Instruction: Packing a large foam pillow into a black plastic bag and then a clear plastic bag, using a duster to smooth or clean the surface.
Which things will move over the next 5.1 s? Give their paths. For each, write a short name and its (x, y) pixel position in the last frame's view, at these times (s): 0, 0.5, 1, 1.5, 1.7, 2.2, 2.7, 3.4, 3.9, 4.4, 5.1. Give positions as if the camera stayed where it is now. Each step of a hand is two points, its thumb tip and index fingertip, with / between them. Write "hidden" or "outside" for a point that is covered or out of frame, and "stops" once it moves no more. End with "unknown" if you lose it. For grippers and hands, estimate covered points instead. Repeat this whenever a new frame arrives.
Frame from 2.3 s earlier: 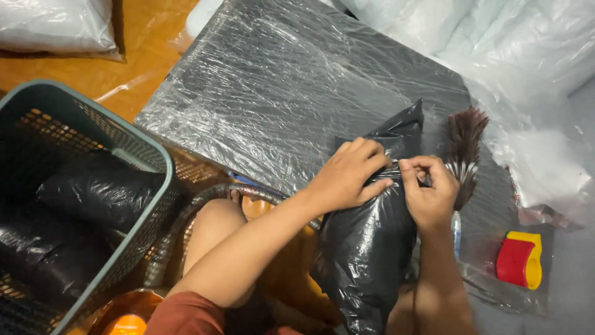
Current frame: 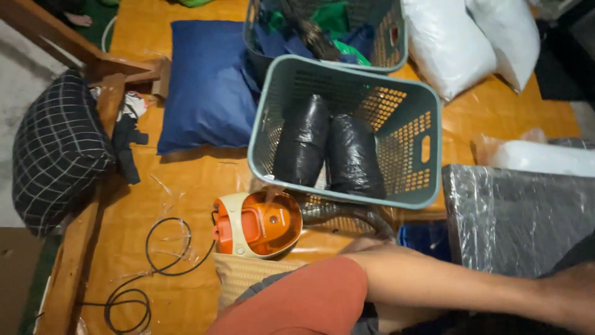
black plastic-wrapped package: (576, 265) (481, 126) (364, 112) (402, 129) (401, 158) (393, 160) stops
left hand: outside (561, 75)/(529, 32) (362, 53)/(342, 60) (409, 79)/(395, 71) (418, 121)/(402, 108) (423, 104)/(422, 88) (550, 246)/(550, 250) outside outside outside outside

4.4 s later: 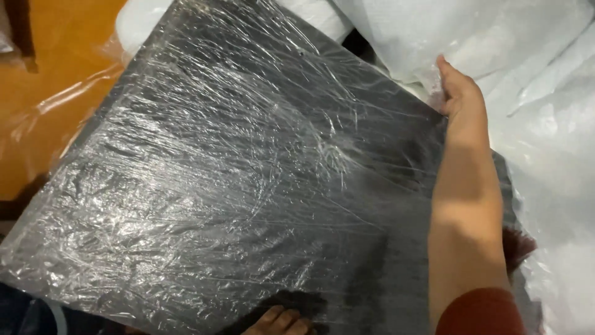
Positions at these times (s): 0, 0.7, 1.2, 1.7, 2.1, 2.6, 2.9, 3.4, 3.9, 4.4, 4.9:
white pillow in clear plastic bag: (437, 33) (500, 113) outside outside outside outside outside outside outside outside outside
brown feather duster: (516, 251) (516, 251) (516, 251) (516, 251) (516, 251) (516, 251) (516, 251) (516, 251) (516, 251) (477, 292) outside
left hand: (313, 334)/(313, 331) outside/(330, 333) outside/(242, 307) outside outside outside outside outside outside outside outside
right hand: (439, 53)/(432, 75) (482, 216)/(480, 207) outside outside outside outside outside outside outside outside outside

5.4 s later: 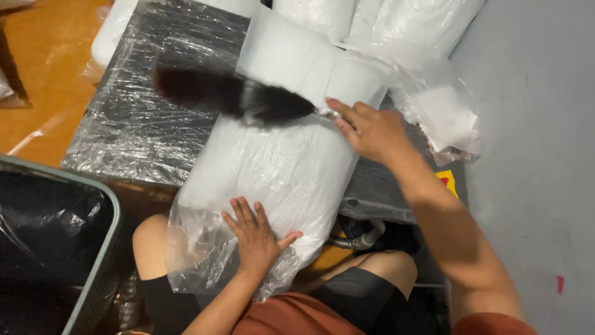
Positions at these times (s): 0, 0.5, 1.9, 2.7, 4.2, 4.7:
white pillow in clear plastic bag: (284, 149) (285, 143) (282, 142) (285, 146) (292, 137) (290, 137)
brown feather duster: (251, 100) (394, 92) (268, 254) (401, 128) (388, 138) (340, 122)
left hand: (300, 234)/(258, 200) (305, 232)/(258, 198) (230, 253)/(229, 254) (254, 232)/(217, 216) (246, 220)/(230, 198) (293, 228)/(239, 195)
right hand: (337, 122)/(329, 103) (411, 147)/(415, 134) (336, 274)/(328, 254) (399, 180)/(403, 178) (387, 193)/(406, 189) (381, 184)/(387, 171)

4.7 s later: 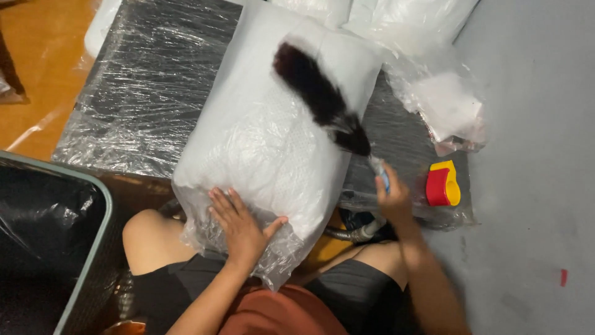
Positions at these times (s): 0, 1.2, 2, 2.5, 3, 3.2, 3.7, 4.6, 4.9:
white pillow in clear plastic bag: (279, 130) (271, 121) (271, 143) (271, 143) (278, 131) (275, 129) stops
brown feather duster: (333, 114) (339, 35) (255, 225) (295, 164) (376, 92) (378, 82) (306, 42) (277, 203) (375, 160)
left hand: (285, 223)/(229, 190) (285, 222)/(232, 190) (145, 198)/(137, 185) (176, 177)/(158, 176) (280, 199)/(240, 161) (279, 202)/(241, 166) (280, 204)/(239, 174) (156, 177)/(164, 166) (185, 175)/(170, 167)
right hand: (377, 177)/(383, 164) (375, 84)/(386, 79) (328, 259)/(332, 242) (354, 244)/(356, 230) (381, 167)/(383, 164) (393, 144)/(399, 148) (346, 86)/(346, 70) (338, 261)/(334, 242) (385, 239)/(390, 227)

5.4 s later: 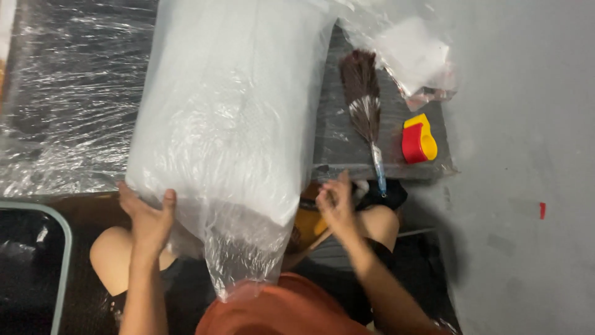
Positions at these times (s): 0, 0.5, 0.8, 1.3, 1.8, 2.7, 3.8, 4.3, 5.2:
white pillow in clear plastic bag: (231, 112) (238, 102) (236, 99) (224, 101) (228, 104) (227, 109) (225, 106) (225, 102) (221, 118)
brown feather duster: (363, 107) (363, 107) (363, 107) (363, 107) (363, 107) (363, 107) (319, 87) (269, 28) (179, 19)
left hand: (175, 193)/(122, 185) (218, 187)/(163, 187) (216, 176)/(191, 177) (170, 204)/(165, 209) (152, 184)/(107, 159) (241, 203)/(183, 160) (254, 204)/(189, 181) stops
right hand: (323, 194)/(334, 178) (276, 208)/(292, 196) (225, 242)/(203, 207) (211, 270)/(185, 244) (228, 255)/(224, 217) (294, 197)/(318, 165) (342, 159)/(343, 150) (326, 96)/(330, 85) (261, 39)/(267, 27)

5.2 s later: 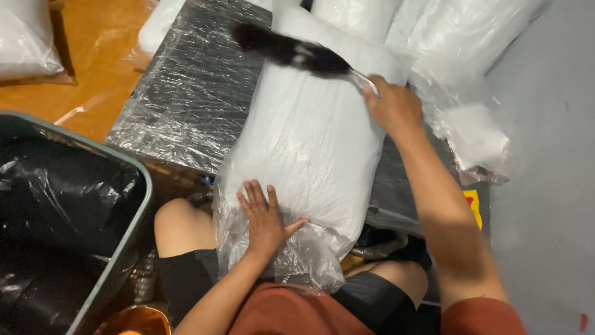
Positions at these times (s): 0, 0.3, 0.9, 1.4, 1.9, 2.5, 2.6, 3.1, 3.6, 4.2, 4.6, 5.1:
white pillow in clear plastic bag: (309, 140) (304, 133) (312, 140) (312, 140) (320, 132) (315, 131) (314, 133) (315, 130) (317, 128) (312, 131) (315, 150) (306, 148)
brown feather duster: (302, 56) (346, 56) (309, 208) (306, 250) (406, 174) (351, 122) (393, 119) (414, 86) (258, 165) (378, 63) (293, 241) (381, 193)
left hand: (306, 221)/(270, 183) (304, 229)/(268, 182) (196, 183)/(193, 172) (232, 157)/(221, 144) (319, 168)/(293, 134) (315, 179)/(287, 142) (319, 180)/(292, 142) (344, 224)/(338, 187) (343, 223)/(335, 187) (342, 222)/(335, 184) (231, 183)/(223, 166) (233, 183)/(215, 172)
right hand: (365, 90)/(369, 82) (386, 115)/(395, 121) (371, 265)/(369, 257) (374, 270)/(381, 265) (386, 245)/(371, 248) (374, 190)/(373, 188) (391, 181)/(390, 181) (415, 137)/(423, 128) (328, 166)/(322, 158) (396, 121)/(400, 113) (353, 268)/(360, 262) (388, 258)/(389, 259)

